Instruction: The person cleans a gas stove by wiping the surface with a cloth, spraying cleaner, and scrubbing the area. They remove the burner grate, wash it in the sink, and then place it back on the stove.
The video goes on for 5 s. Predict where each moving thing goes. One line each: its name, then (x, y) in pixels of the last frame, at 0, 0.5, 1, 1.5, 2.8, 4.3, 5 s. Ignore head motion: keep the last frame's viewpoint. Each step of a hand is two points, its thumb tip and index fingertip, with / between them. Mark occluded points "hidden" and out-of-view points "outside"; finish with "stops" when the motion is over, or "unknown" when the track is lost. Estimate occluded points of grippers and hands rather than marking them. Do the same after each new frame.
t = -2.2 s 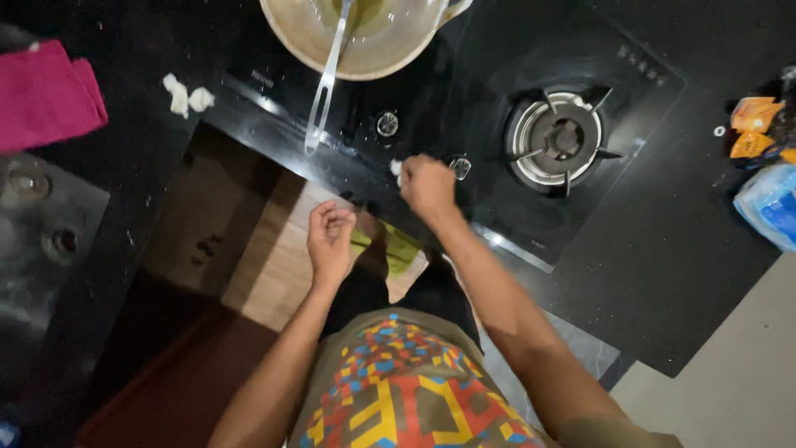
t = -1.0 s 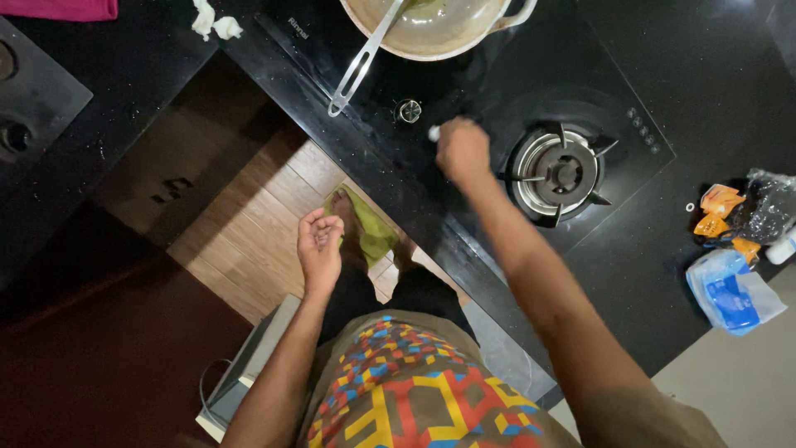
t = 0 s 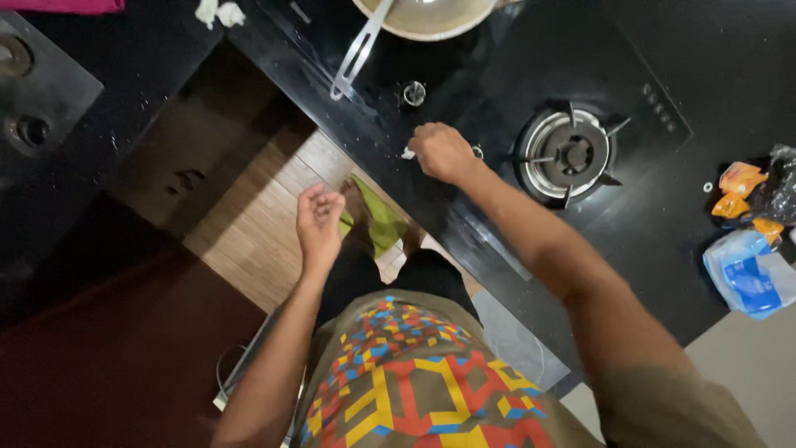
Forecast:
small white tissue wad: (408, 153) (453, 220) (550, 251) (523, 258) (560, 226) (466, 214) (463, 210)
left hand: (340, 202)/(323, 187) (369, 234)/(351, 221) (426, 251)/(418, 237) (520, 268)/(518, 253) (448, 256)/(446, 242) (429, 223)/(430, 211) (421, 250)/(418, 239)
right hand: (419, 154)/(415, 155) (463, 223)/(457, 218) (558, 246)/(555, 243) (528, 261)/(529, 252) (562, 228)/(566, 229) (467, 220)/(470, 222) (463, 215)/(468, 217)

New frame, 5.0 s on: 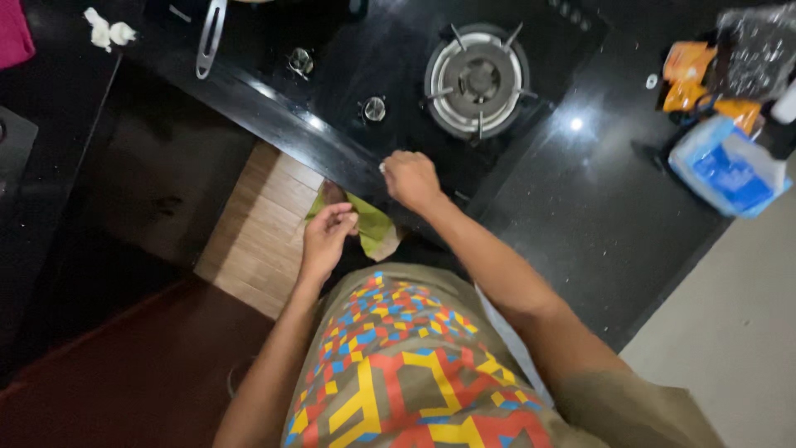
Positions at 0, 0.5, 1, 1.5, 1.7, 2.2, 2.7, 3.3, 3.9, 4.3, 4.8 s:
small white tissue wad: (383, 167) (518, 157) (521, 9) (538, 38) (502, 23) (432, 5) (386, 19) (351, 60) (128, 62) (124, 5) hidden
pink cleaning cloth: (12, 35) (12, 35) (12, 35) (12, 35) (12, 35) (12, 35) (12, 35) (12, 35) (12, 35) (12, 35) outside
left hand: (352, 216)/(350, 206) (373, 204)/(371, 195) (364, 189)/(361, 180) (378, 175)/(375, 166) (376, 181)/(371, 171) (369, 179)/(364, 169) (356, 180)/(352, 172) (339, 190)/(335, 181) (226, 192)/(223, 183) (64, 235)/(59, 230) outside
right hand: (385, 171)/(390, 173) (520, 161)/(525, 161) (525, 12)/(527, 5) (540, 41)/(543, 37) (508, 22)/(509, 16) (440, 3)/outside (399, 6)/(396, 5) (359, 58)/(361, 58) (135, 55)/(136, 54) (127, 14)/outside (71, 44)/(38, 9)

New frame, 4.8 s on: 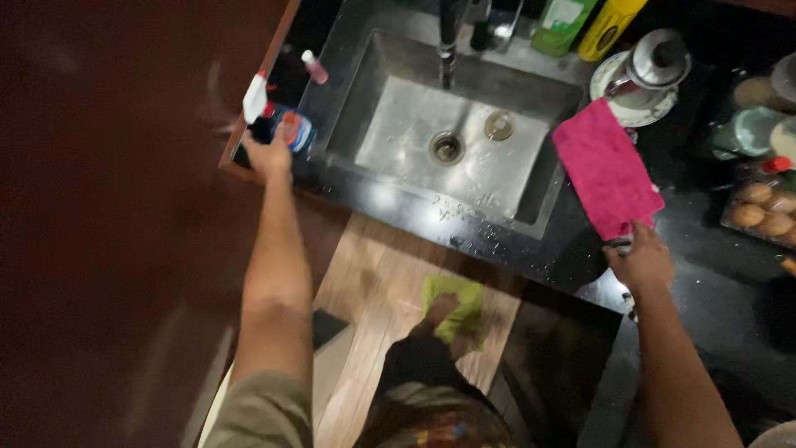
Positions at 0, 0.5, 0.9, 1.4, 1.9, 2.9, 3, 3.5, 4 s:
pink cleaning cloth: (607, 169) (618, 195) (653, 352) outside outside outside outside outside outside
blue spray bottle with white and red trigger: (276, 122) (277, 124) (283, 135) (520, 441) outside outside outside outside outside
left hand: (282, 122)/(252, 125) (283, 110)/(262, 111) (284, 115)/(268, 110) outside/(578, 437) outside outside outside outside outside
right hand: (607, 252)/(631, 228) (672, 230)/(672, 236) (691, 323)/(673, 322) outside outside outside outside outside outside

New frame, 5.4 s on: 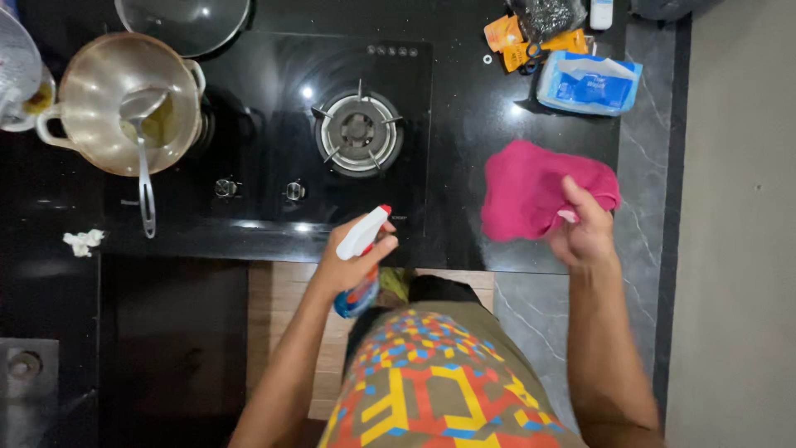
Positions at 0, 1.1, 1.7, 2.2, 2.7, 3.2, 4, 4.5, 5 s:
pink cleaning cloth: (542, 189) (575, 235) (698, 205) (675, 225) (574, 242) (547, 250) (565, 200) (569, 169) (579, 145)
blue spray bottle with white and red trigger: (361, 264) (557, 281) (494, 263) (536, 256) (483, 323) (476, 306) (480, 290) (475, 294) (469, 299)
left hand: (394, 240)/(391, 225) (588, 258)/(566, 238) (506, 222)/(493, 231) (560, 232)/(542, 235) (491, 290)/(473, 279) (480, 274)/(466, 265) (482, 255)/(470, 246) (477, 261)/(465, 253) (474, 273)/(462, 266)
right hand: (572, 183)/(549, 162) (584, 244)/(557, 234) (729, 189)/(712, 181) (703, 207)/(685, 199) (567, 264)/(565, 251) (545, 267)/(529, 238) (551, 231)/(545, 195) (562, 182)/(546, 146) (565, 170)/(561, 132)

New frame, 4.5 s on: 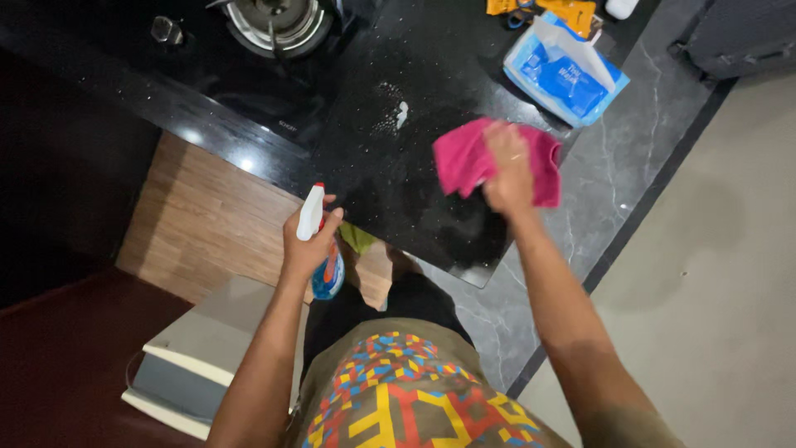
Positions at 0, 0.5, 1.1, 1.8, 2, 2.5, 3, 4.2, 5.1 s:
pink cleaning cloth: (498, 162) (519, 139) (380, 214) (434, 64) (396, 75) (423, 76) (455, 90) (418, 146) (406, 168)
blue spray bottle with white and red trigger: (321, 244) (313, 245) (292, 246) (280, 241) (280, 244) (287, 239) (309, 224) (335, 218) (314, 219)
left hand: (339, 210)/(333, 197) (331, 221)/(325, 208) (298, 209)/(292, 201) (286, 208)/(280, 196) (286, 209)/(280, 198) (293, 202)/(286, 191) (321, 188)/(317, 176) (352, 189)/(347, 176) (328, 188)/(325, 174)
right hand: (485, 172)/(486, 124) (492, 161)/(506, 114) (363, 244)/(341, 203) (421, 77)/(419, 18) (371, 102)/(377, 50) (380, 91)/(387, 50) (427, 106)/(444, 57) (396, 162)/(404, 110) (499, 112)/(506, 88)

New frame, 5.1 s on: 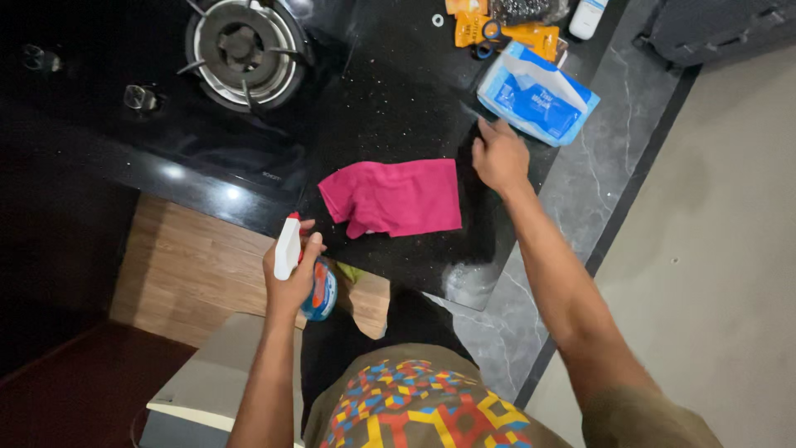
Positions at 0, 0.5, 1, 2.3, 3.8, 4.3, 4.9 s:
pink cleaning cloth: (393, 198) (393, 198) (396, 197) (420, 231) stops
blue spray bottle with white and red trigger: (307, 270) (230, 278) (146, 265) (302, 250) outside outside outside
left hand: (318, 237)/(313, 223) (228, 243)/(224, 228) (163, 236)/(162, 219) (317, 221)/(314, 203) outside outside outside
right hand: (477, 139)/(480, 116) (357, 113)/(346, 104) (423, 174)/(434, 172) (481, 125)/(485, 128) outside outside (204, 133)/(213, 129)

